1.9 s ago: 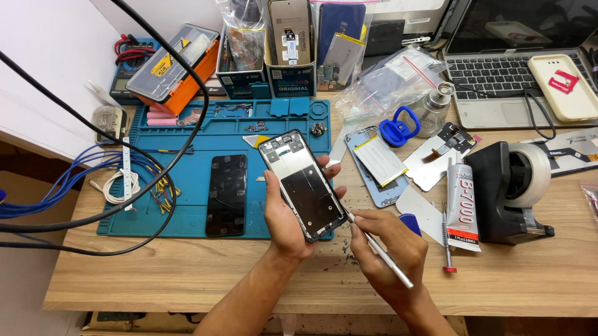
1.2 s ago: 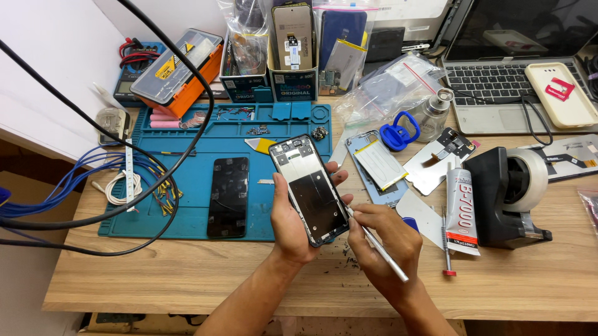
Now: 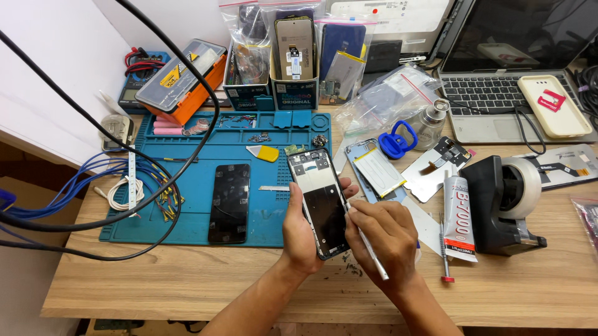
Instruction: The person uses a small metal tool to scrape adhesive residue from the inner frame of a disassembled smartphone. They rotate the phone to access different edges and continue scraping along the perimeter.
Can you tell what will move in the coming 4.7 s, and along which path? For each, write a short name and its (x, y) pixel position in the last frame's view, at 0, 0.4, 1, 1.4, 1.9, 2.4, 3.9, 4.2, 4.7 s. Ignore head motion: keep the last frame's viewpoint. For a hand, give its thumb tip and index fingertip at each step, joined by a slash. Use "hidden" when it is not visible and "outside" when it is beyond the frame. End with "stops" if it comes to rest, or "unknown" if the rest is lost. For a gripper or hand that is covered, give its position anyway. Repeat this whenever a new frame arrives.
disassembled smartphone frame: (320, 203) (327, 207) (337, 213) (326, 205) (320, 199) (335, 207) (332, 198) stops
silver metal craft knife: (367, 242) (365, 229) (370, 213) (375, 227) (393, 242) (396, 184) (386, 201) (393, 203) (392, 207)
left hand: (290, 189)/(347, 187) (298, 192)/(346, 180) (312, 197)/(352, 181) (297, 190)/(353, 190) (292, 183)/(338, 176) (316, 188)/(354, 189) (312, 178)/(352, 181) stops
right hand: (350, 222)/(351, 218) (350, 212)/(349, 207) (355, 196)/(354, 191) (356, 209)/(355, 210) (364, 228)/(367, 220) (370, 177)/(370, 175) (358, 194)/(363, 192) (362, 192)/(368, 194) (361, 199)/(365, 201)

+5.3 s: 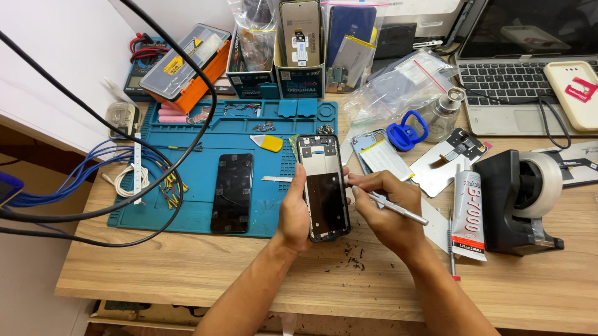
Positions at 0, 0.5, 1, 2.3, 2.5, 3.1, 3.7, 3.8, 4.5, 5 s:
disassembled smartphone frame: (323, 188) (324, 186) (320, 184) (308, 179) (307, 179) (305, 178) (301, 178) (301, 177) (294, 177) (290, 177)
silver metal craft knife: (387, 203) (389, 208) (388, 212) (383, 221) (382, 220) (382, 225) (385, 223) (386, 223) (381, 222) (375, 234)
left hand: (303, 169)/(344, 169) (302, 168)/(341, 168) (297, 168)/(338, 170) (282, 169)/(319, 159) (282, 167)/(320, 157) (274, 164)/(320, 155) (269, 172)/(312, 153) (271, 175)/(311, 154) (268, 183)/(303, 155) (258, 178)/(294, 151)
right hand: (355, 193)/(359, 195) (357, 199)/(361, 200) (358, 203)/(362, 205) (353, 213)/(357, 217) (351, 210)/(354, 214) (350, 217)/(355, 219) (352, 214)/(358, 217) (353, 215)/(359, 218) (351, 212)/(355, 214) (346, 216)/(347, 221)

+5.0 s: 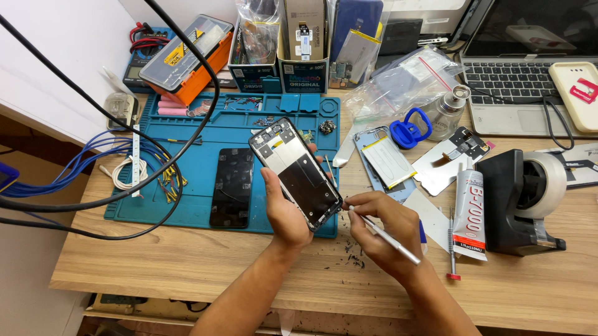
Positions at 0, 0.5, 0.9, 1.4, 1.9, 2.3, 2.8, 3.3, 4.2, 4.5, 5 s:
disassembled smartphone frame: (296, 175) (299, 175) (306, 178) (309, 180) (313, 182) (319, 185) (337, 197) (335, 194) (338, 195) stops
silver metal craft knife: (382, 234) (374, 247) (372, 241) (372, 239) (371, 238) (377, 236) (382, 225) (386, 222) (387, 232) stops
left hand: (264, 174)/(300, 148) (264, 166)/(308, 151) (273, 167)/(325, 158) (276, 168)/(328, 161) (279, 169)/(333, 163) (294, 174)/(339, 165) (310, 177)/(356, 172) (311, 179)/(356, 178) (313, 178)/(362, 174) (313, 175)/(356, 169) (308, 177)/(360, 175)
right hand: (352, 215)/(353, 221) (351, 225)/(355, 229) (349, 219)/(350, 221) (349, 216)/(350, 218) (349, 216)/(349, 215) (352, 207)/(350, 215) (358, 196)/(358, 202) (359, 198)/(361, 207) stops

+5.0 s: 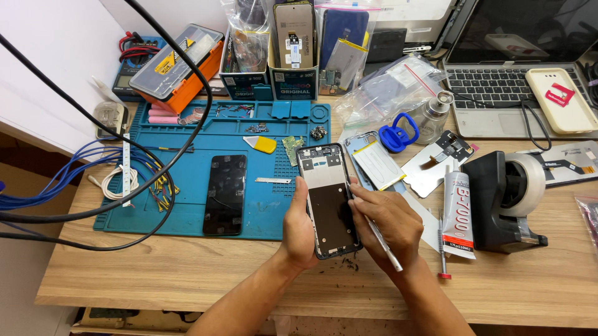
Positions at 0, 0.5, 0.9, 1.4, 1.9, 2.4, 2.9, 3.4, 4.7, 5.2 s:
disassembled smartphone frame: (329, 201) (330, 202) (329, 202) (330, 202) (332, 203) (340, 210) (345, 214) (347, 219) (313, 193) (315, 193)
silver metal craft knife: (376, 231) (379, 232) (379, 234) (381, 234) (390, 225) (378, 221) (374, 217) (384, 209) (389, 218) (387, 221)
left hand: (298, 181)/(349, 178) (304, 180)/(346, 174) (306, 181)/(346, 175) (305, 182)/(345, 173) (306, 188)/(347, 180) (328, 202)/(353, 181) (325, 198)/(366, 192) (324, 199)/(370, 207) (283, 174)/(324, 165) (285, 175)/(325, 167)
right hand: (351, 204)/(352, 210) (353, 205)/(354, 212) (351, 206)/(354, 212) (354, 204)/(356, 210) (365, 203)/(369, 202) (359, 196)/(360, 190) (372, 192)/(373, 195) (386, 186)/(387, 186) (364, 203)/(362, 201) (370, 198)/(363, 203)

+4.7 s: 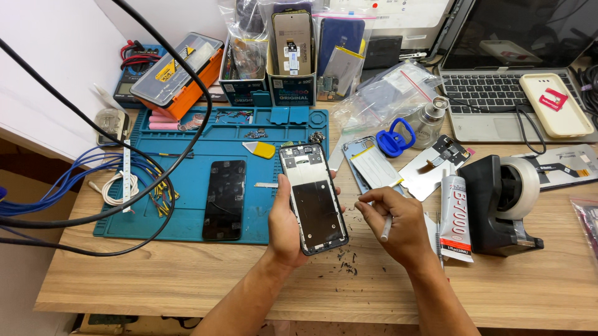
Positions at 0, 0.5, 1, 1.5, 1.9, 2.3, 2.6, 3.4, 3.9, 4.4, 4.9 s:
silver metal craft knife: (388, 222) (386, 226) (389, 225) (391, 221) (385, 223) (372, 217) (384, 212) (378, 212) (411, 214) (368, 232) (368, 232)
left hand: (284, 179)/(323, 170) (285, 180)/(325, 173) (284, 181)/(323, 171) (286, 183)/(323, 172) (287, 186)/(325, 176) (286, 182)/(324, 173) (285, 182)/(324, 173) (285, 182)/(324, 171) (290, 185)/(328, 176) (290, 184)/(340, 180) (292, 184)/(345, 182)
right hand: (364, 208)/(361, 206) (370, 203)/(362, 208) (362, 207)/(364, 214) (368, 201)/(359, 210) (367, 208)/(355, 186) (352, 214)/(347, 208) (367, 201)/(362, 218) (363, 208)/(354, 191) (394, 197)/(378, 193) (350, 214)/(350, 205) (351, 214)/(349, 205)

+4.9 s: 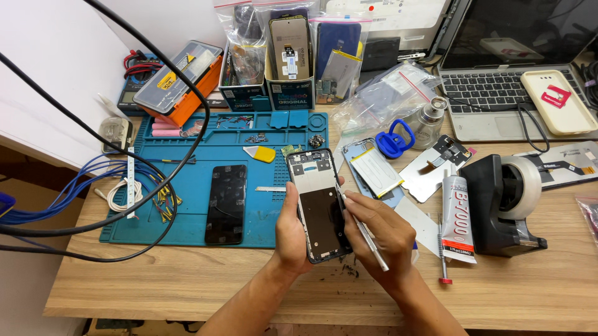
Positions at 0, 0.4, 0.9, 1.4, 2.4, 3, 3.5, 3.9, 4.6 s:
disassembled smartphone frame: (320, 205) (321, 206) (327, 212) (337, 217) (335, 215) (318, 204) (308, 197) (299, 193) (297, 192)
silver metal craft knife: (365, 234) (367, 235) (369, 228) (387, 212) (394, 210) (385, 248) (380, 258) (378, 268) (374, 268)
left hand: (290, 188)/(342, 184) (291, 190)/(344, 185) (302, 195)/(348, 184) (317, 199)/(357, 188) (316, 208)/(343, 189) (293, 188)/(340, 183) (280, 183)/(325, 176) (268, 181)/(311, 168) (263, 182)/(312, 170)
right hand: (348, 216)/(346, 208) (350, 215)/(349, 208) (353, 210)/(352, 199) (367, 197)/(362, 184) (372, 194)/(366, 188) (362, 236)/(353, 230) (357, 245)/(349, 242) (354, 251)/(349, 245) (351, 249)/(349, 243)

